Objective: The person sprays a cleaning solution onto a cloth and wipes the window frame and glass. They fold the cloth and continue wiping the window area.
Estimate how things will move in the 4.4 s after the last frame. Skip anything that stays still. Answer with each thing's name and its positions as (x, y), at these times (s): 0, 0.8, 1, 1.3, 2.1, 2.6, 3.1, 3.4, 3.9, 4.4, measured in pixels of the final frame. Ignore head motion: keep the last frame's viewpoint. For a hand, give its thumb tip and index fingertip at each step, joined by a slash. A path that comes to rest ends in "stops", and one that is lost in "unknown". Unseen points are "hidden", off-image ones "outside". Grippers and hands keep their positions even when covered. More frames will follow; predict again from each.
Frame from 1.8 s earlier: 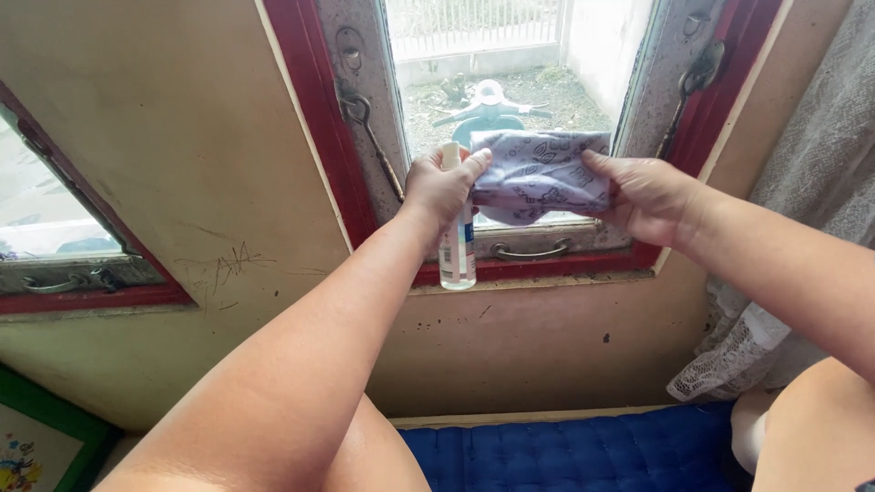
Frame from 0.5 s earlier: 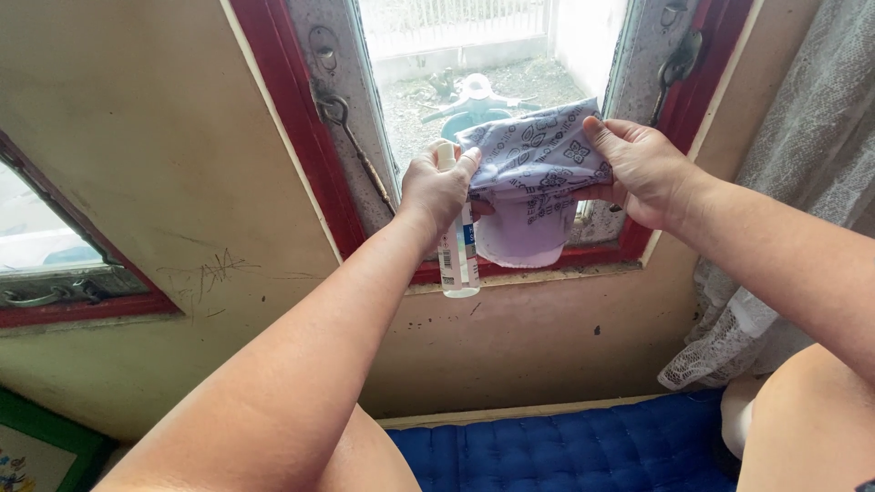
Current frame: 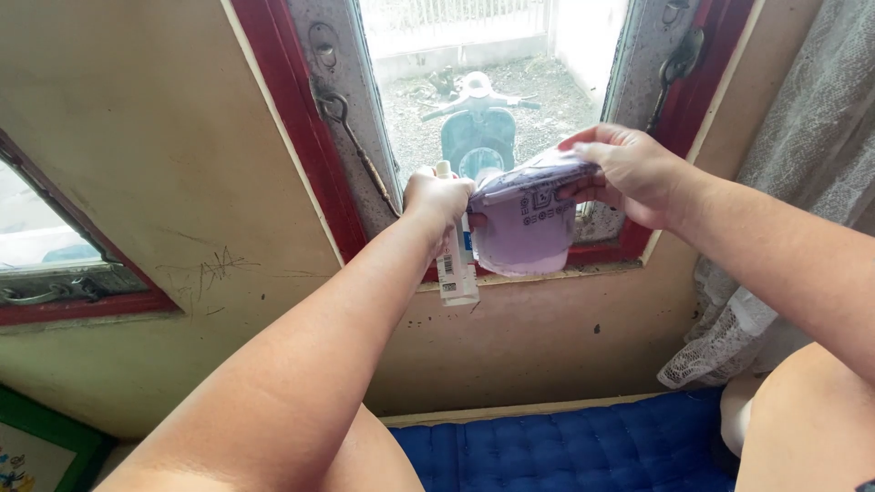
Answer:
clear spray bottle: (454, 243) (450, 243) (445, 243) (443, 244) (441, 237) (454, 239) (451, 241) (450, 237) (443, 235) (440, 228)
lavender patterned cloth: (528, 215) (543, 211) (542, 212) (537, 208) (542, 202) (544, 188) (539, 192) (538, 185) (548, 174) (541, 178)
left hand: (465, 194)/(454, 184) (520, 209)/(498, 184) (500, 216)/(495, 187) (489, 208)/(483, 192) (493, 189)/(485, 181) (487, 183)/(481, 186) (488, 187)/(480, 192) (472, 137)/(459, 174) (468, 125)/(465, 170) (491, 175)/(478, 171)
right hand: (572, 150)/(562, 144) (566, 185)/(566, 166) (564, 184)/(569, 161) (565, 196)/(566, 155) (587, 167)/(574, 163) (592, 133)/(565, 156) (585, 186)/(567, 143) (586, 157)/(556, 146) (582, 148)/(573, 140) (611, 116)/(576, 158)

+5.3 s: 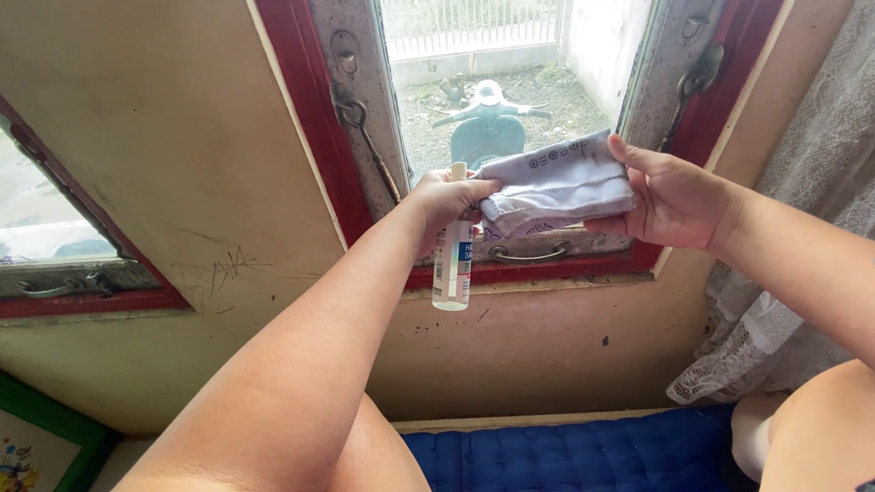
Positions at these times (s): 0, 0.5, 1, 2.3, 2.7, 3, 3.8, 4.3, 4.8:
clear spray bottle: (454, 243) (467, 244) (488, 247) (536, 260) (554, 255) (553, 256) (544, 259) (534, 259) (523, 260)
lavender patterned cloth: (555, 186) (561, 178) (566, 168) (692, 197) (671, 179) (664, 213) (677, 159) (664, 183) (645, 212)
left hand: (504, 186)/(490, 191) (505, 188)/(496, 193) (524, 182)/(512, 191) (525, 192)/(505, 202) (570, 198)/(552, 195) (568, 203)/(550, 199) (557, 208)/(540, 203) (549, 209)/(531, 203) (530, 206)/(511, 210)
right hand: (613, 135)/(575, 174) (641, 117)/(587, 165) (585, 135)/(566, 156) (706, 197)/(758, 173) (688, 171)/(724, 136) (678, 208)/(696, 175) (705, 160)/(706, 115) (696, 175)/(691, 154) (671, 206)/(679, 180)

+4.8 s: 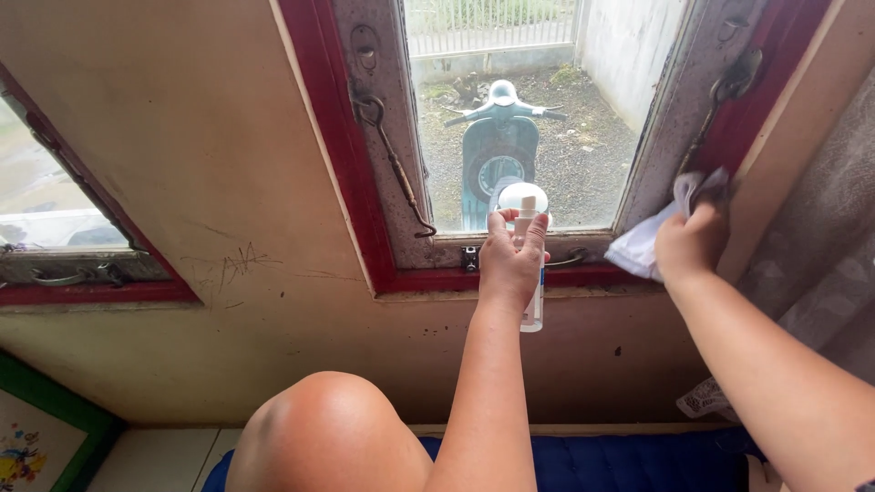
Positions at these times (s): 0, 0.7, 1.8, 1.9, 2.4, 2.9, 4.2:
clear spray bottle: (533, 269) (539, 267) (588, 263) (588, 263) (584, 266) (575, 271) (587, 257)
lavender patterned cloth: (662, 223) (681, 196) (690, 213) (674, 241) (714, 186) (709, 195) (701, 211)
left hand: (543, 214)/(523, 217) (547, 211)/(522, 216) (593, 194)/(591, 217) (589, 193)/(590, 216) (563, 195)/(593, 217) (555, 200)/(582, 223) (589, 201)/(574, 213)
right hand: (689, 217)/(699, 190) (710, 196)/(717, 160) (717, 196)/(712, 175) (695, 229)/(690, 209) (738, 183)/(732, 136) (729, 203)/(730, 158) (717, 215)/(716, 184)

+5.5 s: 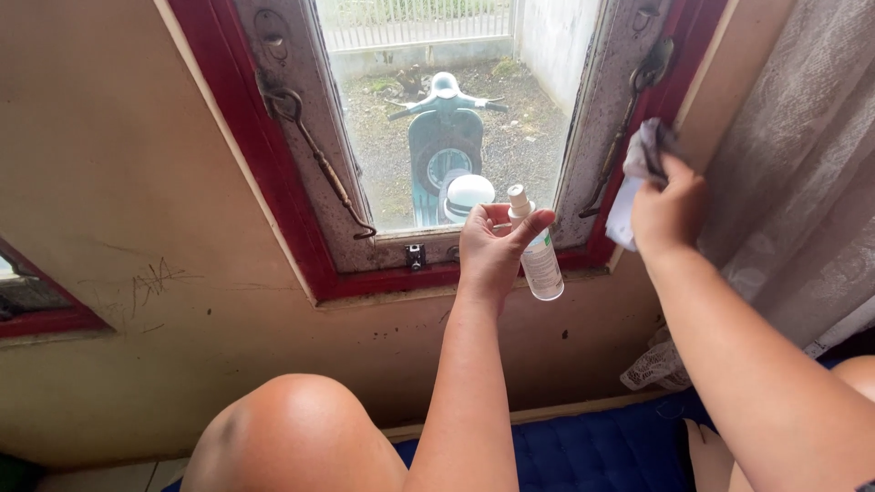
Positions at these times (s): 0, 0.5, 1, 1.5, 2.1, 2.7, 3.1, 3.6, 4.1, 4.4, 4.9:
clear spray bottle: (536, 247) (524, 251) (521, 259) (519, 270) (504, 260) (511, 254) (513, 255) (510, 255) (506, 249) (497, 247) (494, 248)
lavender patterned cloth: (638, 178) (627, 202) (635, 187) (633, 194) (638, 181) (635, 183) (620, 218) (625, 214) (623, 221) (637, 181) (638, 182)
left hand: (551, 214)/(513, 214) (549, 221)/(506, 214) (552, 222)/(525, 212) (515, 206)/(499, 213) (507, 198)/(485, 200) (529, 210)/(506, 197) (533, 216)/(512, 193) (529, 220)/(509, 198) (527, 217)/(505, 196) (514, 212)/(492, 195) (507, 209)/(486, 195)
right hand: (649, 182)/(641, 149) (642, 203)/(637, 174) (651, 196)/(641, 159) (654, 208)/(645, 167) (658, 195)/(642, 152) (651, 181)/(648, 145) (631, 216)/(626, 176) (624, 195)/(632, 177) (626, 212)/(628, 188) (654, 185)/(642, 152) (656, 194)/(641, 154)

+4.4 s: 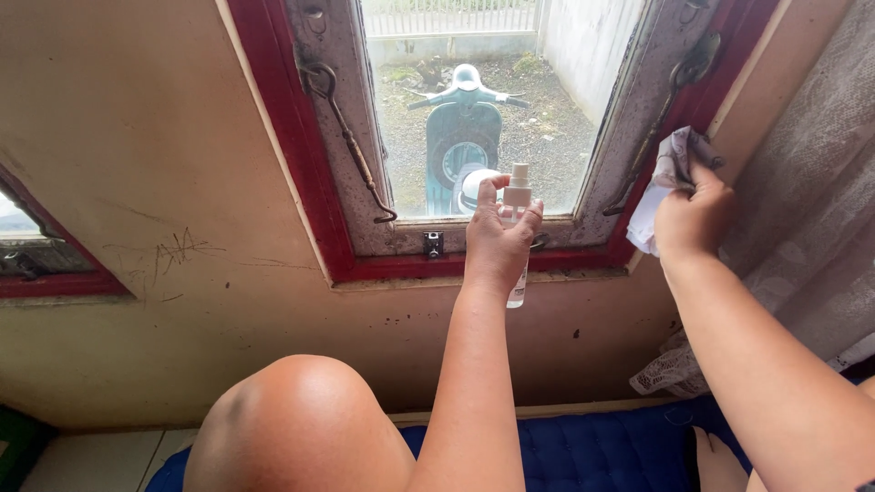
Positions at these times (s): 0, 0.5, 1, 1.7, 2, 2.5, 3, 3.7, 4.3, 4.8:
clear spray bottle: (518, 239) (516, 240) (518, 242) (522, 241) (519, 236) (521, 239) (518, 241) (515, 232) (525, 244) (537, 257)
lavender patterned cloth: (664, 182) (665, 183) (651, 213) (657, 209) (644, 229) (654, 203) (655, 203) (655, 202) (649, 220) (672, 181)
left hand: (539, 204)/(516, 187) (532, 201)/(510, 186) (537, 206)/(513, 189) (542, 205)/(519, 187) (542, 204)/(521, 188) (540, 203)/(517, 187) (539, 203)/(513, 187) (537, 205)/(515, 189) (548, 218)/(524, 199) (564, 214)/(531, 200)
right hand: (681, 187)/(671, 152) (683, 195)/(670, 154) (661, 209)/(649, 179) (661, 200)/(660, 166) (644, 218)/(641, 190) (653, 193)/(658, 170) (664, 193)/(658, 159) (659, 191)/(660, 166) (663, 221)/(652, 188) (676, 156)/(681, 142)

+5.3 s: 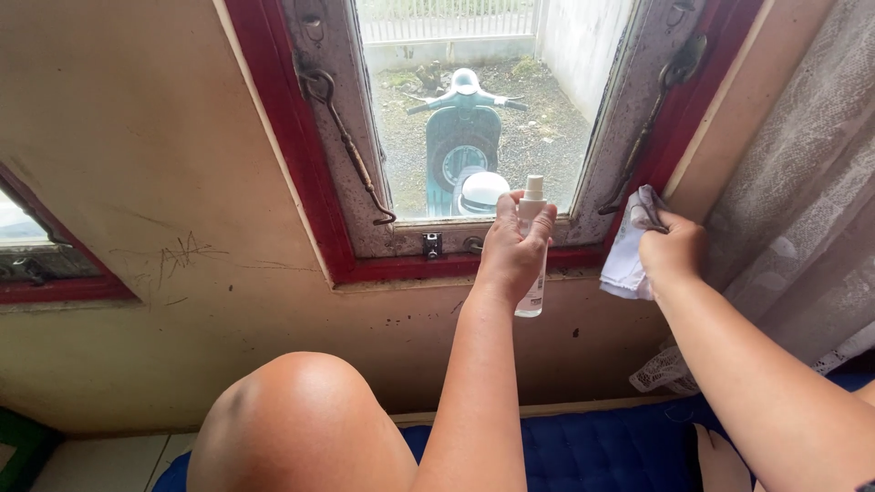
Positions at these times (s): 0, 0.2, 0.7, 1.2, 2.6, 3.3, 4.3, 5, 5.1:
clear spray bottle: (533, 250) (537, 256) (543, 239) (553, 245) (539, 249) (540, 236) (538, 228) (522, 227) (517, 226)
lavender patterned cloth: (633, 242) (634, 231) (640, 230) (643, 235) (664, 223) (662, 222) (645, 209) (642, 206) (626, 239)
left hand: (551, 208)/(534, 196) (562, 204)/(548, 212) (559, 195)/(543, 193) (564, 192)/(566, 208) (564, 199)/(544, 208) (561, 190)/(538, 186) (557, 198)/(536, 190) (544, 197)/(523, 188) (539, 197)/(519, 188)
right hand: (634, 218)/(644, 201) (644, 205)/(652, 185) (647, 202)/(656, 179) (651, 214)/(651, 190) (672, 203)/(663, 176) (677, 205)/(664, 180) (660, 209)/(652, 170) (655, 201)/(652, 173) (638, 228)/(641, 202)

